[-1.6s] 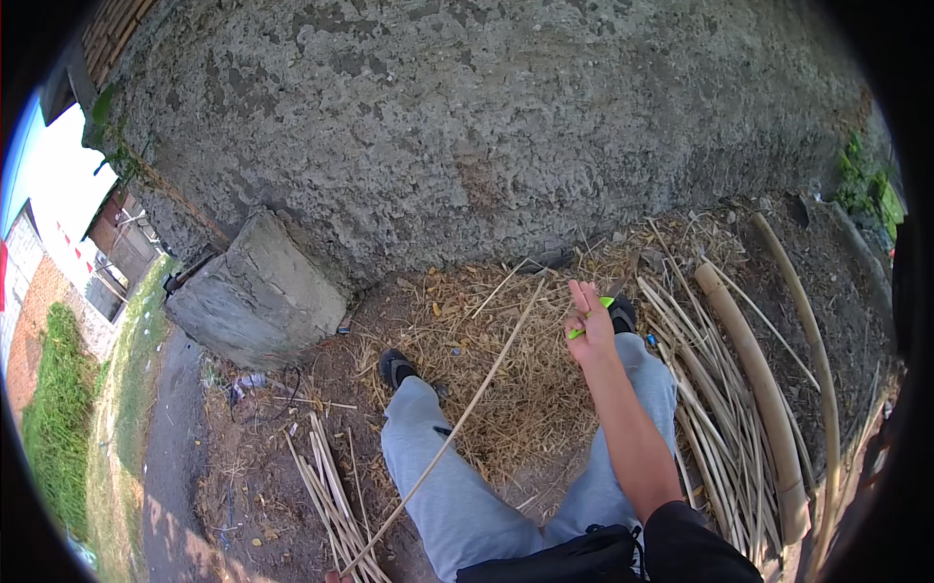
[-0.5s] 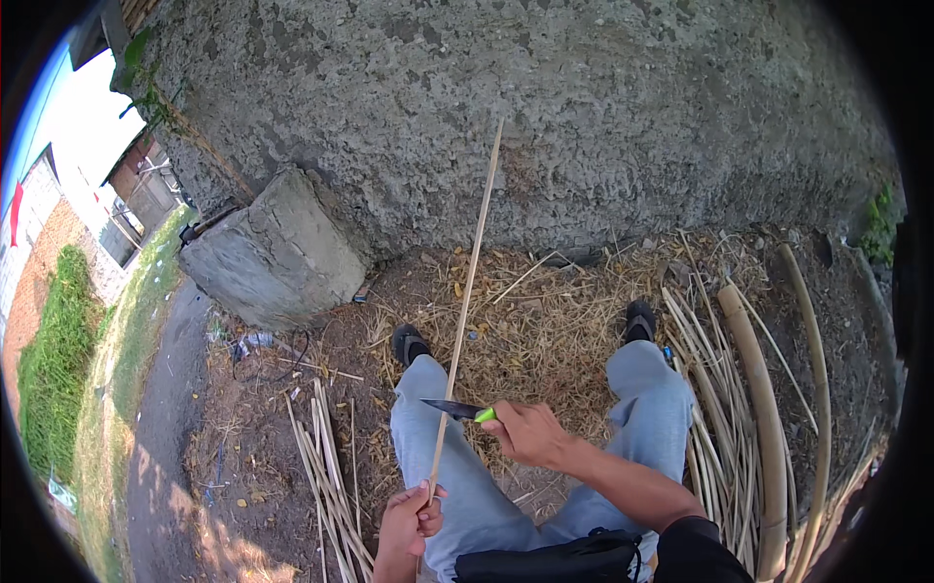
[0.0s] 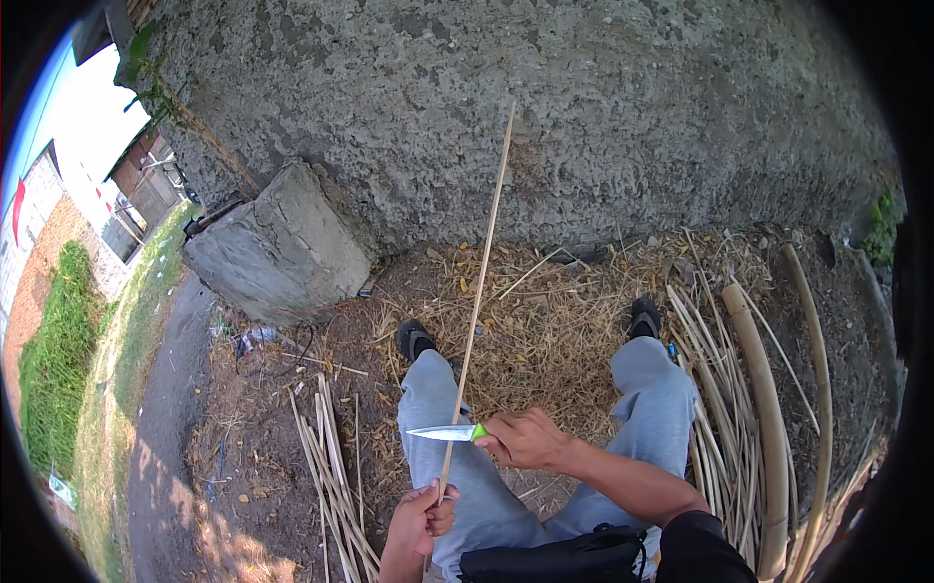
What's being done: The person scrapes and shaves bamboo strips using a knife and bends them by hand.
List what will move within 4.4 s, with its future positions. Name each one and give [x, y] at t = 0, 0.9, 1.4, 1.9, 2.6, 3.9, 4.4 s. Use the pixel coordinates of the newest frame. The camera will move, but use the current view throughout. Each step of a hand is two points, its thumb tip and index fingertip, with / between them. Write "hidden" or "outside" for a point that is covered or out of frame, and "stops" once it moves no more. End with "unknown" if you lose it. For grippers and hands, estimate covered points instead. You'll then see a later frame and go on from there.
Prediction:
green-handled knife: [464, 433] [471, 425] [472, 423] [469, 428] [487, 379] [567, 293] [524, 333]
thin pale bamboo strip: [479, 299] [502, 297] [495, 280] [474, 288] [483, 306] [494, 400] [475, 395]
left hand: [433, 481]/[455, 495] [452, 485]/[479, 492] [455, 482]/[478, 489] [453, 489]/[465, 495] [462, 494]/[471, 508] [400, 582]/outside outside
right hand: [477, 444]/[491, 431] [484, 437]/[494, 422] [483, 435]/[498, 424] [477, 434]/[500, 428] [492, 392]/[512, 393] [568, 303]/[575, 314] [530, 341]/[543, 348]

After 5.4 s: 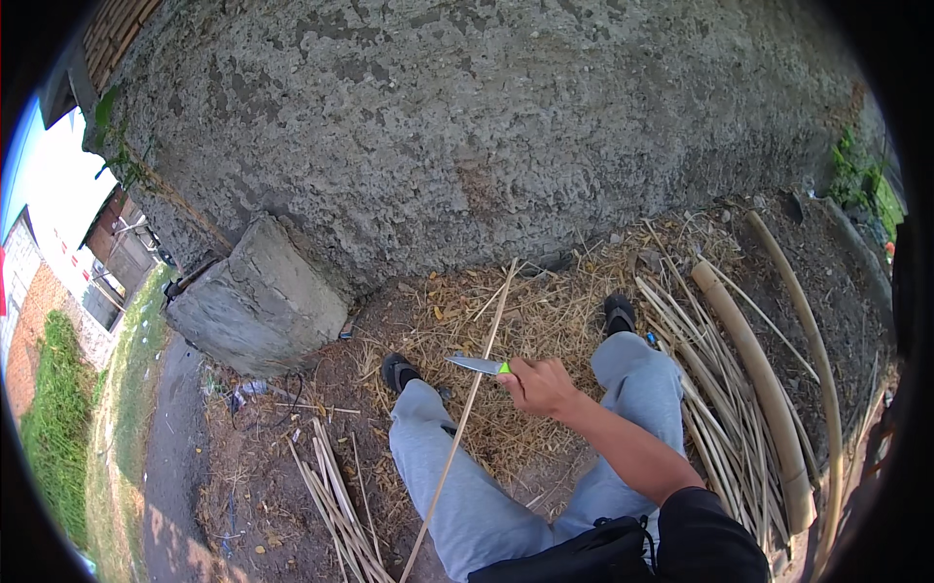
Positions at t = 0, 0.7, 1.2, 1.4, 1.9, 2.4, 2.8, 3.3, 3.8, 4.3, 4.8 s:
green-handled knife: [493, 367] [545, 317] [508, 344] [485, 380] [461, 440] [473, 404] [513, 342] [555, 292] [544, 309] [451, 449] [449, 455]
thin pale bamboo strip: [463, 423] [426, 382] [473, 306] [482, 308] [463, 273] [467, 288] [497, 331] [494, 405] [448, 354] [451, 297] [465, 288]
left hand: outside [385, 573]/[387, 577] [433, 497]/[434, 500] [432, 489]/[430, 492] [431, 466]/[447, 472] [438, 477]/[448, 479] [443, 523]/[448, 537] [411, 580]/outside [397, 540]/[400, 543] [423, 480]/[418, 480] [429, 482]/[434, 476]
right hand: [502, 372]/[515, 369] [548, 320]/[539, 352] [515, 354]/[516, 377] [493, 387]/[500, 404] [469, 448]/[486, 437] [477, 416]/[497, 412] [522, 347]/[536, 356] [559, 301]/[569, 315] [545, 322]/[536, 341] [466, 462]/[464, 433] [463, 463]/[462, 441]

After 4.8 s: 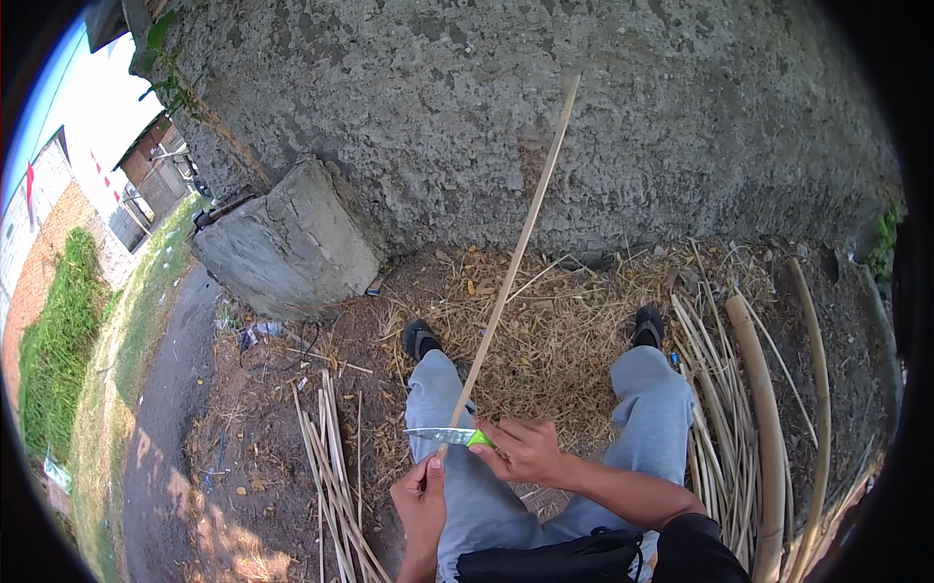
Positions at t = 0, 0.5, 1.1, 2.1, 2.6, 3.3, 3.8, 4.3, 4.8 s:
green-handled knife: [464, 437] [474, 429] [495, 390] [572, 307] [564, 306] [484, 398] [457, 445] [526, 347] [564, 308]
thin pale bamboo strip: [514, 270] [509, 270] [508, 277] [506, 382] [481, 407] [467, 318] [478, 289] [501, 351] [495, 400]
left hand: [436, 461]/[442, 455] [453, 466]/[456, 459] [452, 481]/[455, 474] [394, 555]/[396, 554] [354, 582]/outside [397, 514]/[400, 511] [426, 488]/[432, 483] [430, 532]/[435, 531] [400, 574]/[403, 577]
right hand: [476, 448]/[481, 425] [485, 438]/[492, 421] [501, 412]/[509, 400] [577, 323]/[578, 331] [575, 313]/[577, 324] [499, 406]/[496, 398] [466, 457]/[476, 441] [525, 367]/[533, 363] [564, 320]/[568, 329]

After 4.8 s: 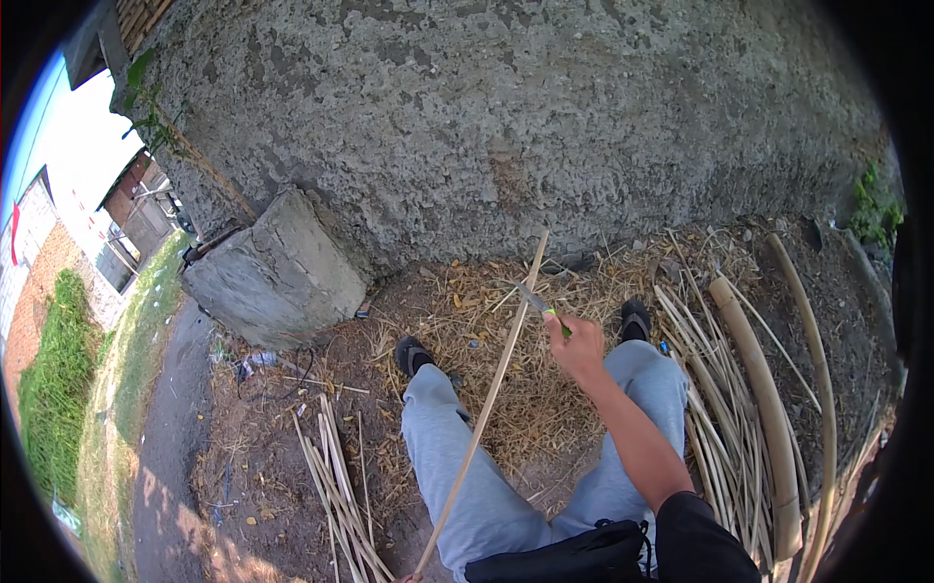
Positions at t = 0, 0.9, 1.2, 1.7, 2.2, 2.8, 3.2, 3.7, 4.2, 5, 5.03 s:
green-handled knife: [544, 308] [488, 393] [462, 448] [475, 406] [556, 304] [553, 319] [553, 322] [597, 305] [596, 305] [720, 469] [720, 479]
thin pale bamboo strip: [489, 404] [463, 329] [464, 299] [473, 318] [498, 405] [489, 382] [495, 384] [477, 388] [453, 388] hidden hidden
left hand: [415, 582]/outside [435, 509]/[447, 526] [444, 482]/[458, 482] [448, 501]/[457, 506] [418, 580]/outside [406, 562]/[400, 553] [413, 558]/[406, 550] [408, 560]/[400, 551] [398, 558]/[392, 551] [363, 582]/outside [366, 581]/outside
right hand: [545, 320]/[551, 328] [498, 401]/[501, 398] [474, 459]/[482, 441] [483, 417]/[493, 405] [560, 315]/[568, 323] [537, 336]/[523, 334] [528, 351]/[522, 346] [560, 326]/[565, 320] [566, 321]/[570, 318] [715, 457]/[713, 477] [709, 470]/[708, 487]

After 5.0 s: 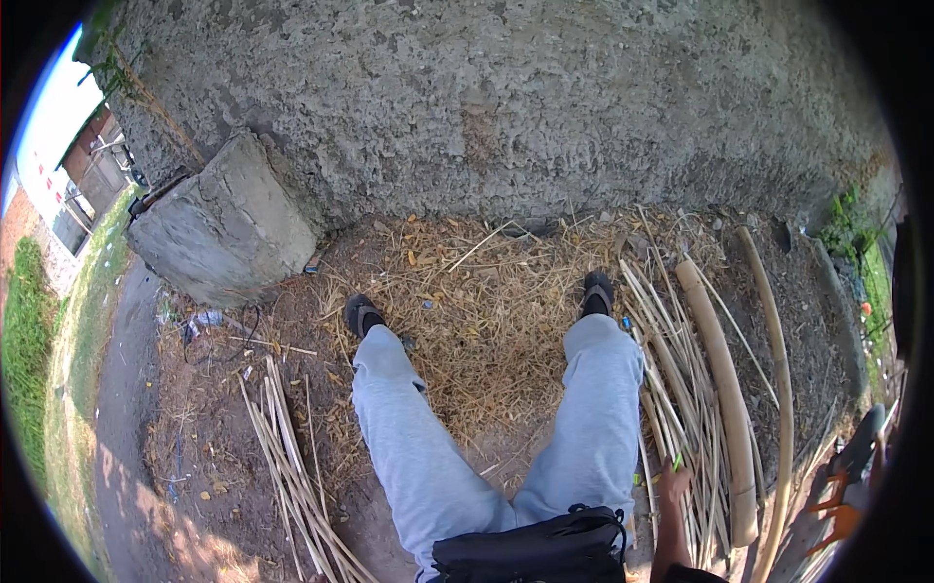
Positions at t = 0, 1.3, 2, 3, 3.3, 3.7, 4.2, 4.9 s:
green-handled knife: [677, 461] [674, 451] [679, 434] [676, 441] [690, 464] [701, 457] [708, 403] [615, 440]
tapered bamboo strip: hidden hidden hidden hidden hidden [702, 413] [654, 346] [554, 413]
left hand: [323, 563]/[322, 566] [384, 582]/outside outside outside outside outside [327, 520]/[319, 514] [374, 448]/[343, 421]
right hand: [666, 450]/[664, 468] [671, 455]/[677, 445] [681, 445]/[686, 432] [677, 452]/[680, 446] [688, 464]/[691, 468] [699, 451]/[699, 463] [703, 404]/[714, 385] [622, 446]/[619, 420]

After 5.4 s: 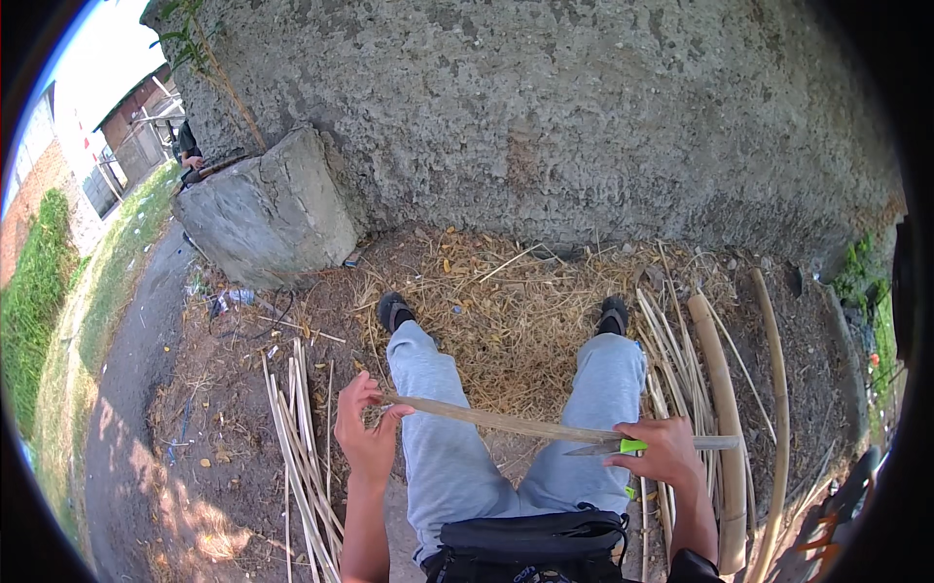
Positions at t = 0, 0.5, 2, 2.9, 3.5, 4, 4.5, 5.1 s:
green-handled knife: [619, 446] [620, 451] [617, 472] [701, 415] [655, 493] [658, 496] [678, 492] [677, 472]
tapered bamboo strip: [555, 431] [550, 407] [531, 475] [516, 258] stops
left hand: [410, 405]/[365, 374] [404, 399]/[368, 373] [375, 435]/[345, 420] [385, 518]/[394, 523] [391, 542]/[391, 548] [397, 576]/[395, 576] [393, 580]/outside outside
right hand: [624, 453]/[619, 431] [625, 455]/[625, 449] [621, 473]/[624, 465] [690, 416]/[686, 420] [652, 492]/[649, 500] [650, 500]/[657, 501] [671, 499]/[676, 499] [669, 480]/[675, 470]

